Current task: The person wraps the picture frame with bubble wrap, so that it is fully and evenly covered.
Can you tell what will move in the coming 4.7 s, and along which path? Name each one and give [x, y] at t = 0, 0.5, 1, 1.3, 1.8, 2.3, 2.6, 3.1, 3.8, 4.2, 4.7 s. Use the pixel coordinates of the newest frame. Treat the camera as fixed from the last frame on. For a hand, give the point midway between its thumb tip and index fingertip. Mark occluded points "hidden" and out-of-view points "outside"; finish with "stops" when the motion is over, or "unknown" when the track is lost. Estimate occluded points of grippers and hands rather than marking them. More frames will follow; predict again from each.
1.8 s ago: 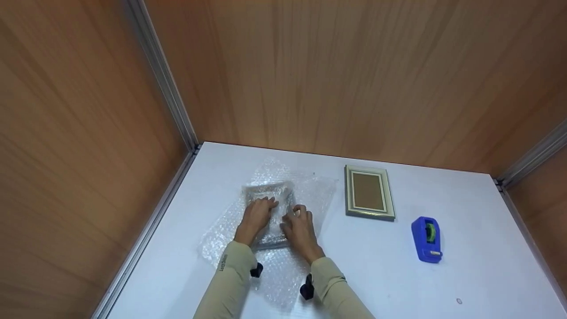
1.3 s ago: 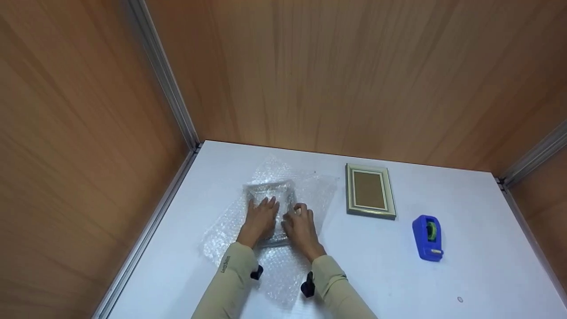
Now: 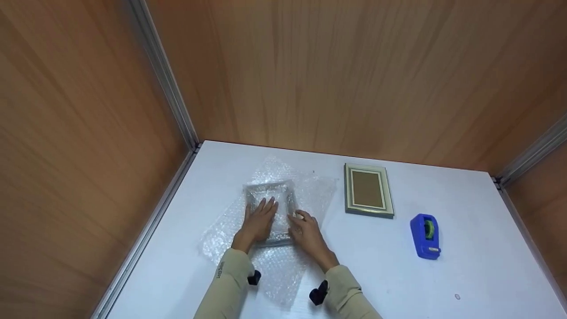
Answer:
right hand: [284, 222] [295, 225] [316, 223] [334, 226] [365, 229] [403, 237] [427, 244] [431, 247] [429, 245] stops

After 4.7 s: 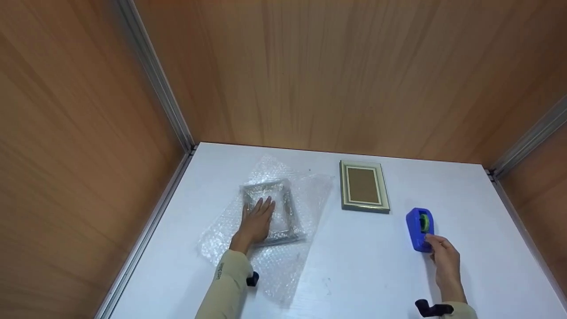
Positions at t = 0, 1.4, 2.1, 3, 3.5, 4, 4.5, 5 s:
small piece of clear tape: hidden [428, 250] [426, 253] [360, 226] [333, 221] [317, 218] [294, 214] [276, 215]
right hand: [420, 237] [423, 254] [423, 254] [356, 228] [329, 223] [313, 220] [291, 218] [274, 219]

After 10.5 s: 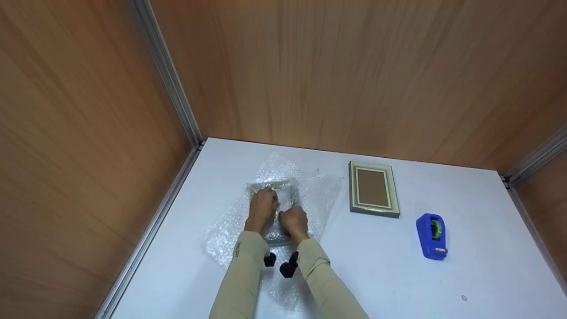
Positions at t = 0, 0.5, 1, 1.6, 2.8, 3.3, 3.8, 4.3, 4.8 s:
left hand: [272, 202] [273, 201] [272, 201] [273, 202] [273, 200] [269, 201] [268, 203] [264, 200] [246, 196]
right hand: [279, 217] [279, 217] [279, 210] [276, 217] [279, 224] [278, 223] [280, 228] [283, 226] [293, 214]

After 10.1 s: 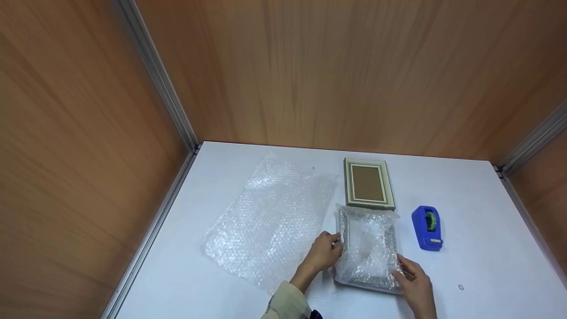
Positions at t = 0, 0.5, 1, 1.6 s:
left hand: [337, 240] [339, 242] [339, 243] [336, 209]
right hand: [391, 262] [393, 263] [393, 263] [405, 227]

